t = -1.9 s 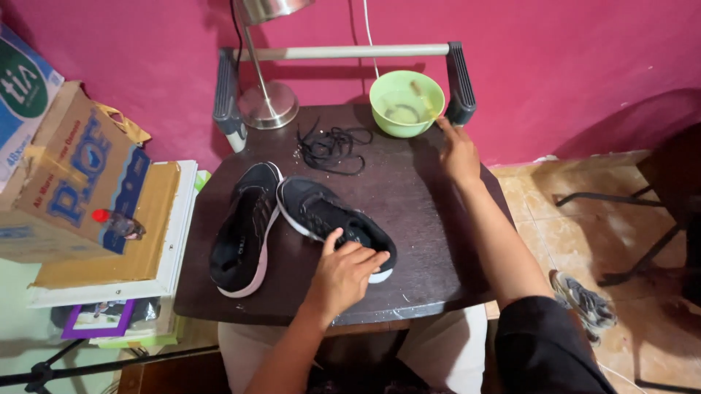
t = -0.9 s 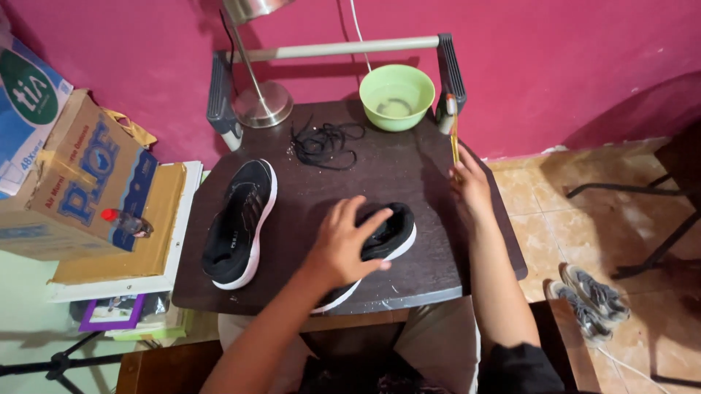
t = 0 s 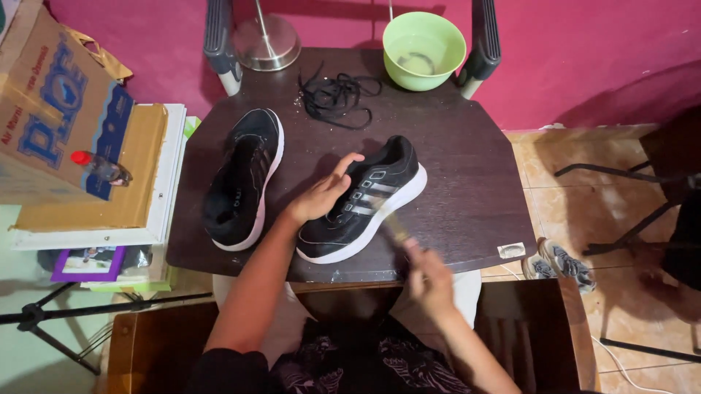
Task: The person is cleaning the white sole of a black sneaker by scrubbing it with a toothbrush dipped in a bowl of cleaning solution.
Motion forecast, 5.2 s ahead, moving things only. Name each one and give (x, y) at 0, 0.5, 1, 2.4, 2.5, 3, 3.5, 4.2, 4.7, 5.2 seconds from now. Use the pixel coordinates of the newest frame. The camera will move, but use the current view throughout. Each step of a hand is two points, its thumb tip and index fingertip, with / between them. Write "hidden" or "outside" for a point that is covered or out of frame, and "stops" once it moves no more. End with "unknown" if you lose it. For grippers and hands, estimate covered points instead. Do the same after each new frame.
black sneaker with white sole: (364, 202) (360, 198) (362, 200) (362, 204) (361, 200) (361, 197) (358, 199) (355, 193) stops
yellow toothbrush: (394, 227) (369, 234) (409, 192) (386, 223) (400, 200) (393, 191) (378, 196) (399, 183) (409, 176) (423, 170)
left hand: (349, 176)/(364, 158) (351, 177)/(362, 149) (350, 180)/(361, 152) (345, 176)/(360, 156) (344, 175)/(358, 156) (342, 175)/(356, 153) (340, 178)/(351, 166) (340, 183)/(351, 176) (334, 185)/(347, 177) (334, 187)/(350, 178)
right hand: (415, 269)/(404, 248) (408, 262)/(397, 261) (427, 244)/(415, 237) (425, 260)/(406, 243) (427, 244)/(414, 226) (421, 238)/(410, 217) (420, 235)/(403, 219) (429, 233)/(414, 211) (432, 228)/(420, 217) (435, 219)/(425, 221)

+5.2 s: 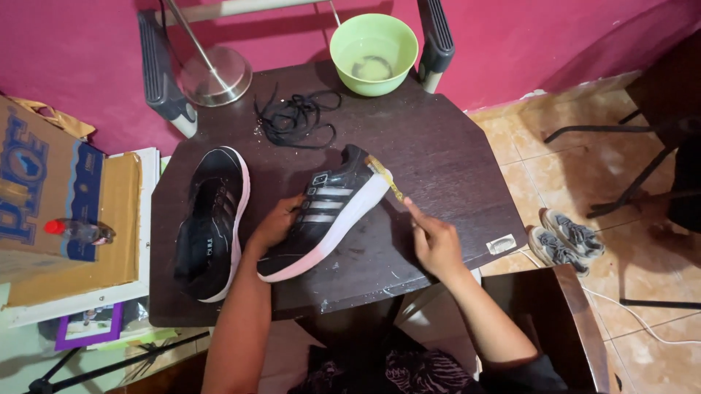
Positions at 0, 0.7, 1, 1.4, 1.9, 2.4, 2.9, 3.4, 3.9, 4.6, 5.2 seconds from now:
black sneaker with white sole: (328, 213) (328, 213) (328, 214) (329, 216) (329, 215) (332, 216) (331, 218) (332, 220) (332, 216) (334, 217) (336, 229)
yellow toothbrush: (391, 184) (348, 229) (372, 202) (343, 227) (361, 207) (360, 221) (362, 217) (376, 199) (349, 229) (348, 230) (377, 234)
left hand: (308, 213)/(323, 202) (299, 216)/(305, 197) (307, 222)/(315, 193) (310, 220)/(319, 197) (313, 223)/(322, 202) (316, 227)/(321, 202) (318, 229)/(323, 199) (316, 230)/(319, 196) (308, 229)/(312, 198) (307, 231)/(311, 203) (318, 252)/(330, 197)
right hand: (412, 232)/(403, 235) (391, 268)/(387, 276) (400, 252)/(384, 239) (390, 260)/(372, 243) (400, 250)/(383, 231) (396, 259)/(382, 255) (398, 256)/(384, 238) (416, 232)/(401, 224) (394, 257)/(386, 261) (396, 251)/(374, 241) (424, 240)/(400, 234)

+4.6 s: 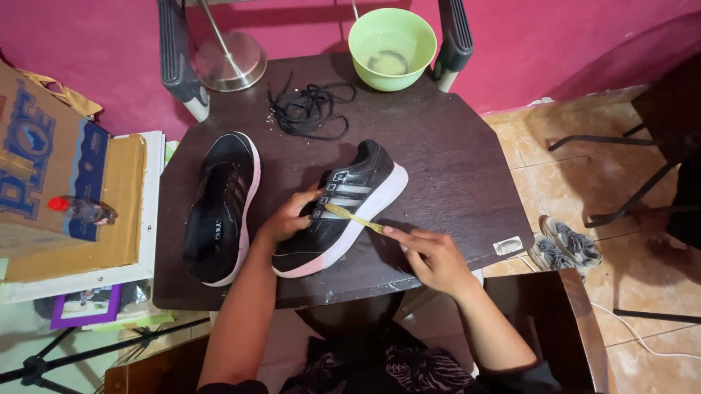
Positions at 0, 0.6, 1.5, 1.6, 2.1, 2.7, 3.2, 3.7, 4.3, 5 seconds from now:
black sneaker with white sole: (343, 209) (347, 220) (347, 222) (348, 221) (348, 219) (348, 223) (361, 236) (378, 232) (369, 228) (362, 216)
yellow toothbrush: (360, 221) (389, 227) (405, 226) (415, 218) (396, 205) (482, 180) (474, 185) (477, 187) (445, 210) (449, 199)
left hand: (315, 221)/(320, 194) (328, 241)/(343, 188) (327, 243)/(343, 187) (327, 243)/(342, 187) (327, 241)/(339, 183) (333, 222)/(344, 192) (340, 208)/(361, 208) (405, 223)/(393, 209) (374, 203)/(380, 205) (375, 191)/(377, 196)
right hand: (408, 244)/(386, 234) (436, 235)/(413, 228) (448, 238)/(426, 230) (453, 236)/(435, 227) (427, 246)/(412, 229) (467, 220)/(469, 194) (463, 222)/(462, 199) (466, 227)/(470, 204) (449, 262)/(443, 252) (459, 253)/(454, 225)

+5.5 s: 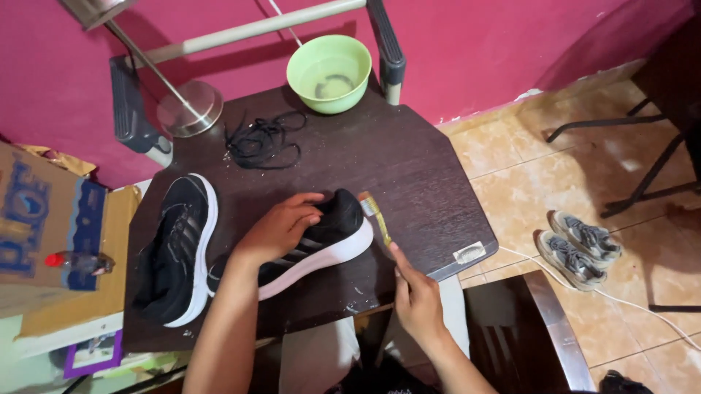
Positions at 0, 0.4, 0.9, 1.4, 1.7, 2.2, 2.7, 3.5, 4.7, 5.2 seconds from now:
yellow toothbrush: (380, 222) (382, 226) (377, 225) (352, 250) (365, 244) (399, 236) (381, 209) (373, 217) (392, 241) (395, 238)
right hand: (399, 278)/(390, 251) (400, 281)/(393, 251) (399, 275)/(387, 253) (390, 283)/(381, 286) (395, 290)/(381, 276) (421, 286)/(409, 262) (400, 256)/(386, 233) (394, 264)/(381, 240) (414, 287)/(407, 262) (412, 279)/(408, 256)

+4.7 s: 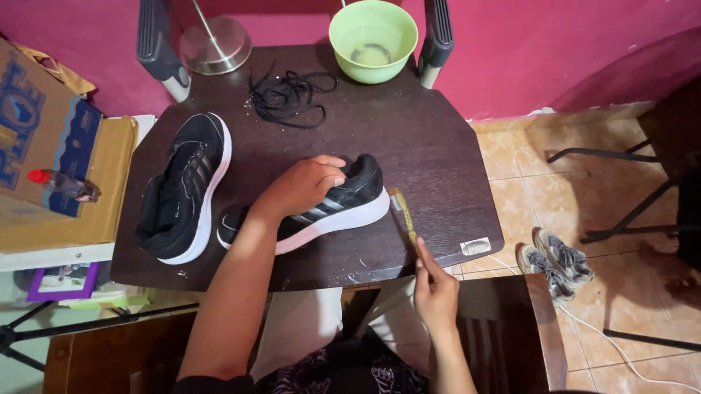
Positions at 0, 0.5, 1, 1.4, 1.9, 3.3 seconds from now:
yellow toothbrush: (407, 219) (411, 217) (394, 205) (369, 228) (403, 206) (361, 209)
left hand: (337, 176)/(343, 184) (337, 175)/(343, 184) (340, 173)/(346, 176) (340, 173)/(344, 174) (338, 174)/(327, 181) (336, 168)/(327, 179)
right hand: (420, 266)/(419, 242) (420, 259)/(420, 236) (410, 246)/(402, 235) (405, 249)/(391, 237) (441, 214)/(447, 204) (406, 193)/(412, 190)

